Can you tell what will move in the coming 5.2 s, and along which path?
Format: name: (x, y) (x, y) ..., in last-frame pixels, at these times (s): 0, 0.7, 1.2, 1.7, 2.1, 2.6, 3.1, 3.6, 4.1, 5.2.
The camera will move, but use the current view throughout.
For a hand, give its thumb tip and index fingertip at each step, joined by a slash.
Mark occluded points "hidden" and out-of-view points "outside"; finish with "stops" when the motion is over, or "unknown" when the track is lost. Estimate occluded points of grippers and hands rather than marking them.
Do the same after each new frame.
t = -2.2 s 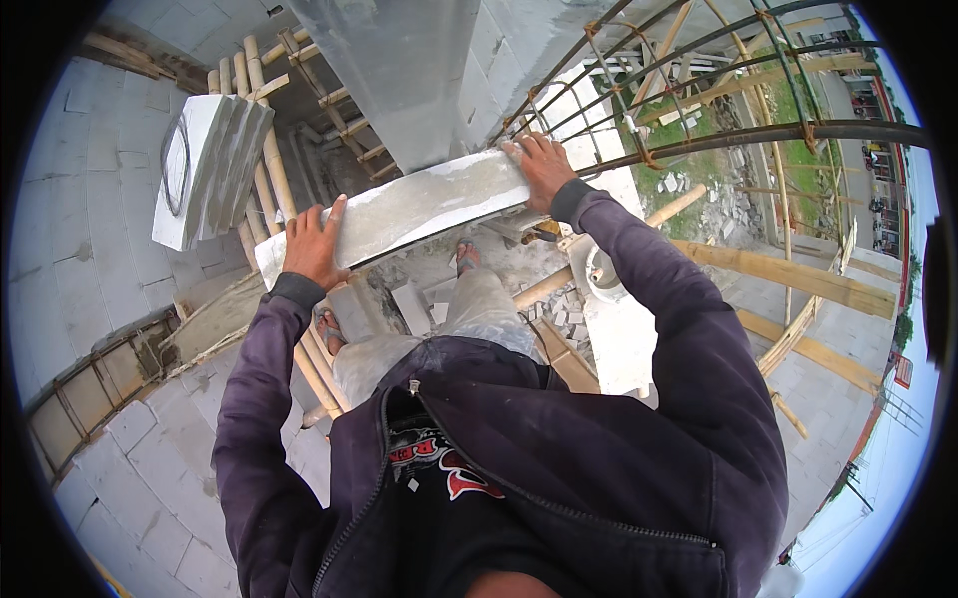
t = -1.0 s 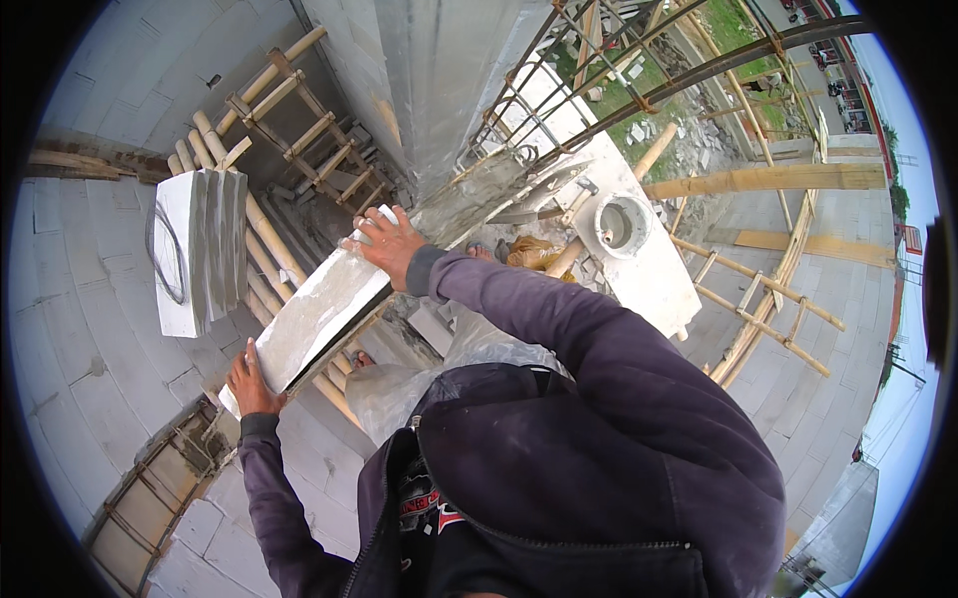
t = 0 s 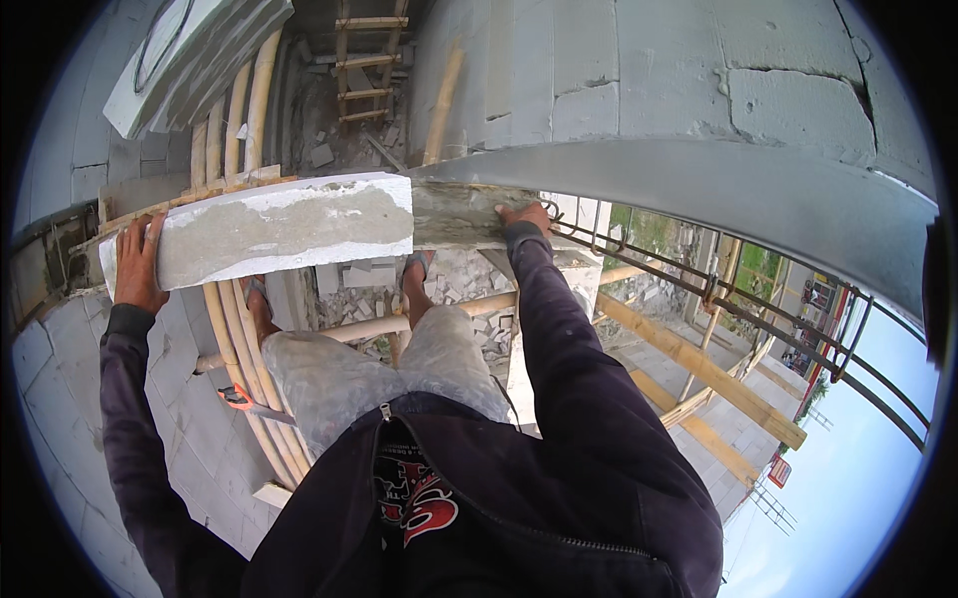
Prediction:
right hand: (498, 210)/(529, 211) (506, 215)/(531, 201) (505, 213)/(528, 198) (507, 213)/(526, 202) (510, 211)/(530, 198) (500, 215)/(522, 209) (493, 214)/(516, 194) (499, 215)/(517, 199) (499, 217)/(515, 204) (495, 214)/(508, 200)

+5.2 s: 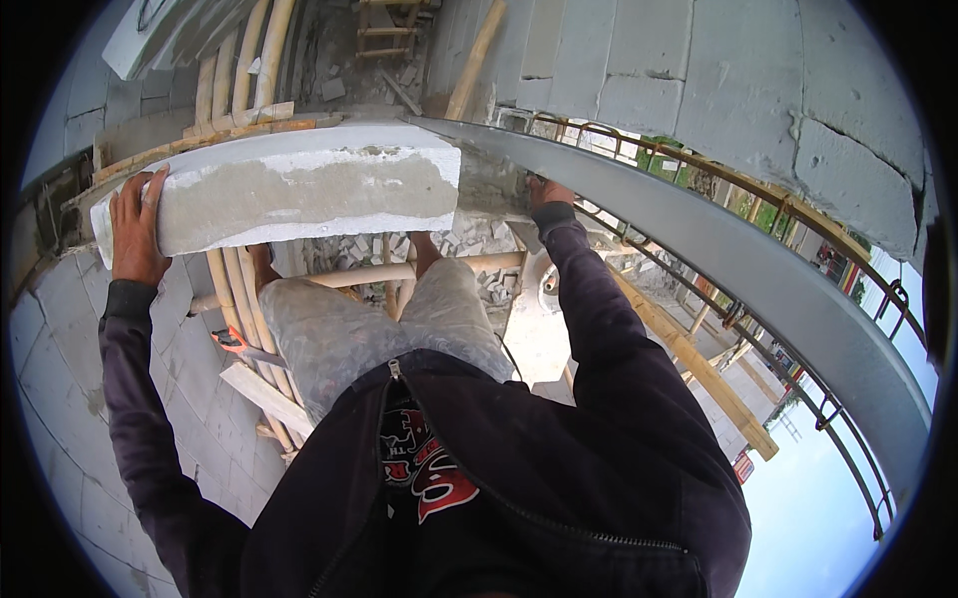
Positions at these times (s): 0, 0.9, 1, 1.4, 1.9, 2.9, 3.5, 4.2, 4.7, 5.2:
right hand: (522, 181)/(537, 168) (509, 170)/(528, 157) (513, 171)/(530, 157) (517, 167)/(533, 154) (511, 164)/(528, 149) (524, 183)/(549, 164) (511, 181)/(539, 163) (518, 177)/(548, 155) (517, 188)/(539, 171) (536, 183)/(551, 175)

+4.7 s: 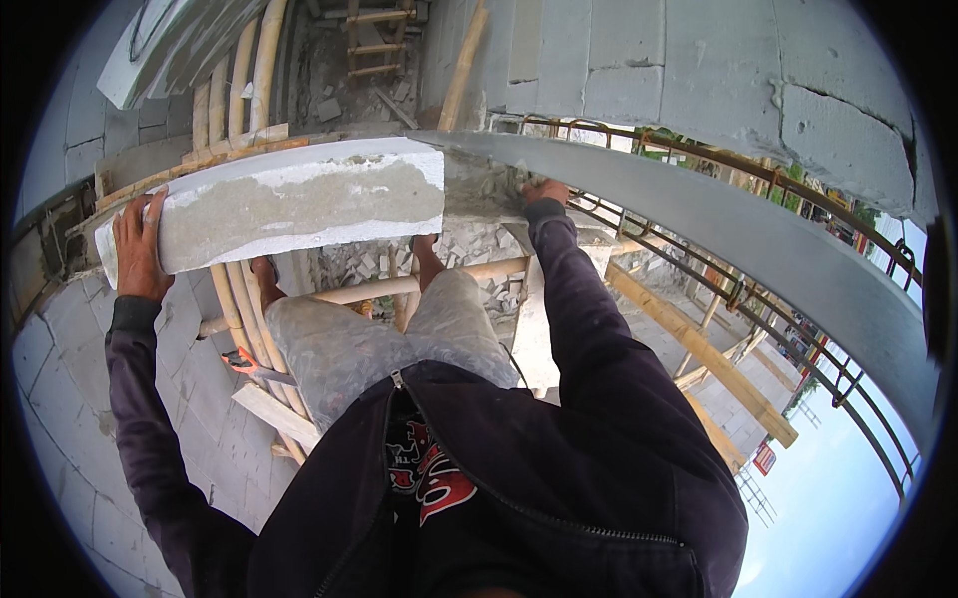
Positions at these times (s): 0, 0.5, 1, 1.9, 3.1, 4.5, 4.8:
right hand: (512, 191)/(532, 173) (531, 186)/(546, 177) (520, 209)/(522, 197) (516, 206)/(514, 192) (527, 184)/(541, 187) (512, 198)/(528, 195) (506, 200)/(527, 191)

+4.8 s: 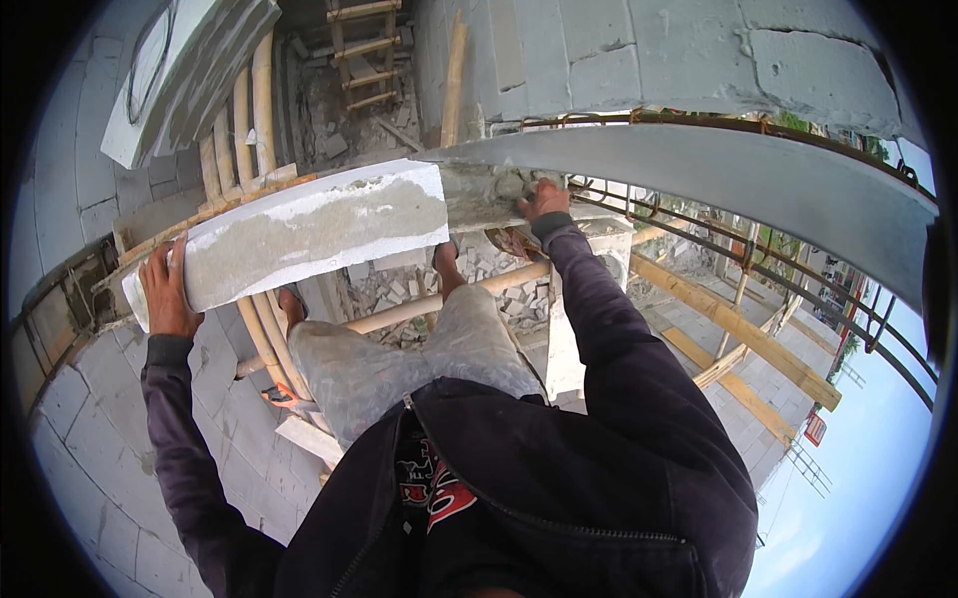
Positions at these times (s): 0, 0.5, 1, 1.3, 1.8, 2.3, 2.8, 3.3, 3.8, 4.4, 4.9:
right hand: (515, 205)/(534, 192) (522, 204)/(530, 188) (515, 198)/(525, 180) (515, 196)/(521, 178) (506, 210)/(513, 182) (553, 195)/(563, 165) (539, 200)/(547, 172) (543, 195)/(548, 165) (540, 200)/(546, 170) (541, 201)/(547, 179) (544, 201)/(551, 183)

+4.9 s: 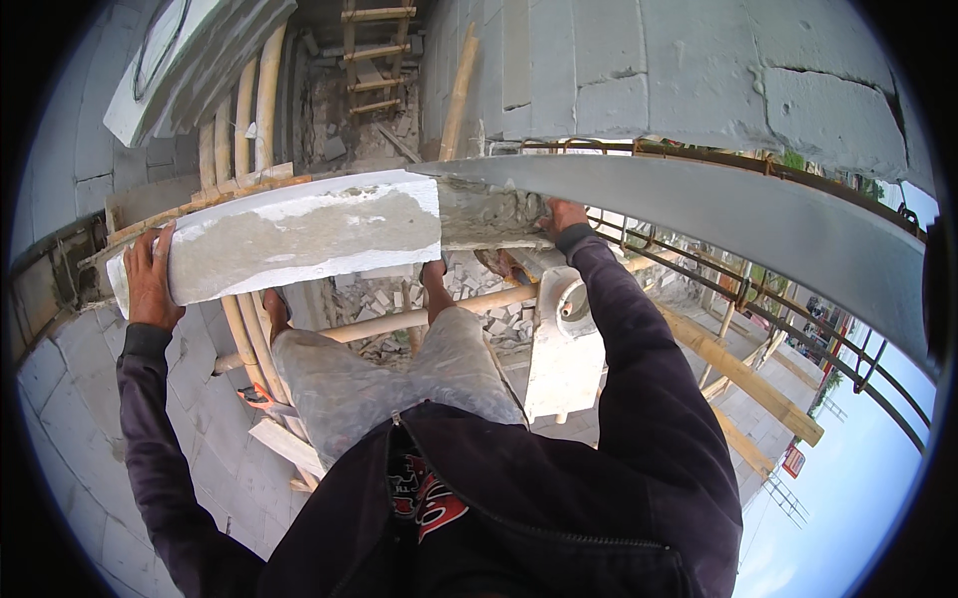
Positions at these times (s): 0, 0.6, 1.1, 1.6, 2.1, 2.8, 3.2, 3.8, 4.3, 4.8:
white mortar-smeared block: (278, 233) (267, 229) (279, 241) (425, 217) (450, 194) (445, 195) (447, 195) (446, 197) (443, 196) (461, 195)
left hand: (169, 296)/(168, 222) (172, 293)/(168, 218) (166, 333)/(159, 251) (293, 316)/(336, 221) (337, 277)/(387, 188) (337, 262)/(384, 176) (340, 263)/(382, 178) (342, 267)/(380, 181) stops
right hand: (538, 224)/(547, 207) (380, 272)/(362, 197) (427, 284)/(405, 205) (597, 294)/(607, 212) (598, 251)/(598, 185) unknown

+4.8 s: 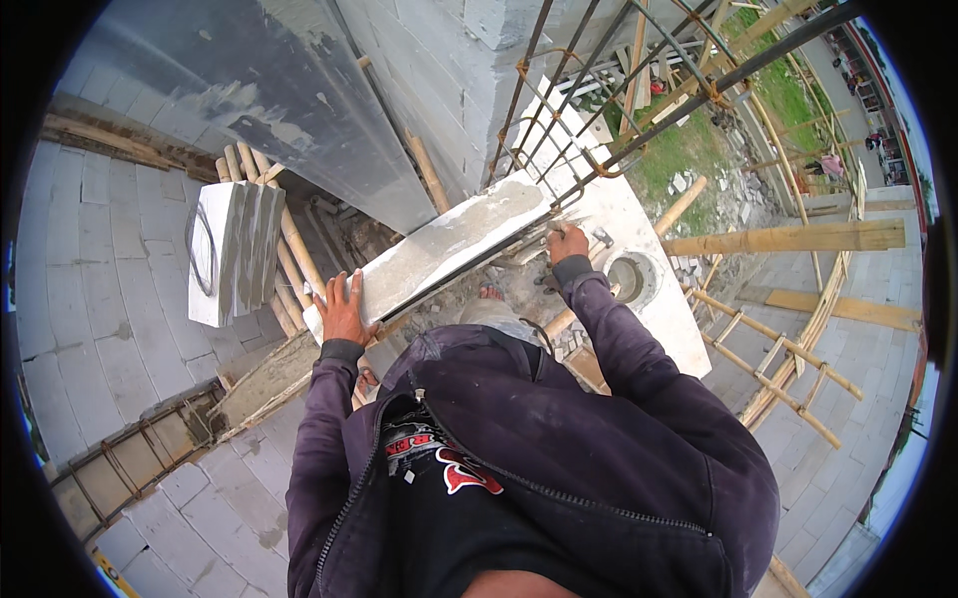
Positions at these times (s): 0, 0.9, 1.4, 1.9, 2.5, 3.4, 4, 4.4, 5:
yellow spirit level: hidden hidden (128, 536) (147, 496) (406, 261) (415, 253) stops
left hand: (375, 329)/(357, 271) (159, 519)/(143, 525) unknown
right hand: (546, 234)/(552, 229) (523, 230)/(525, 222) (520, 249)/(524, 239) (521, 270)/(531, 260) (545, 261)/(546, 254) (527, 240)/(531, 233) (551, 219)/(558, 212) (541, 216)/(555, 209) (538, 215)/(551, 209)

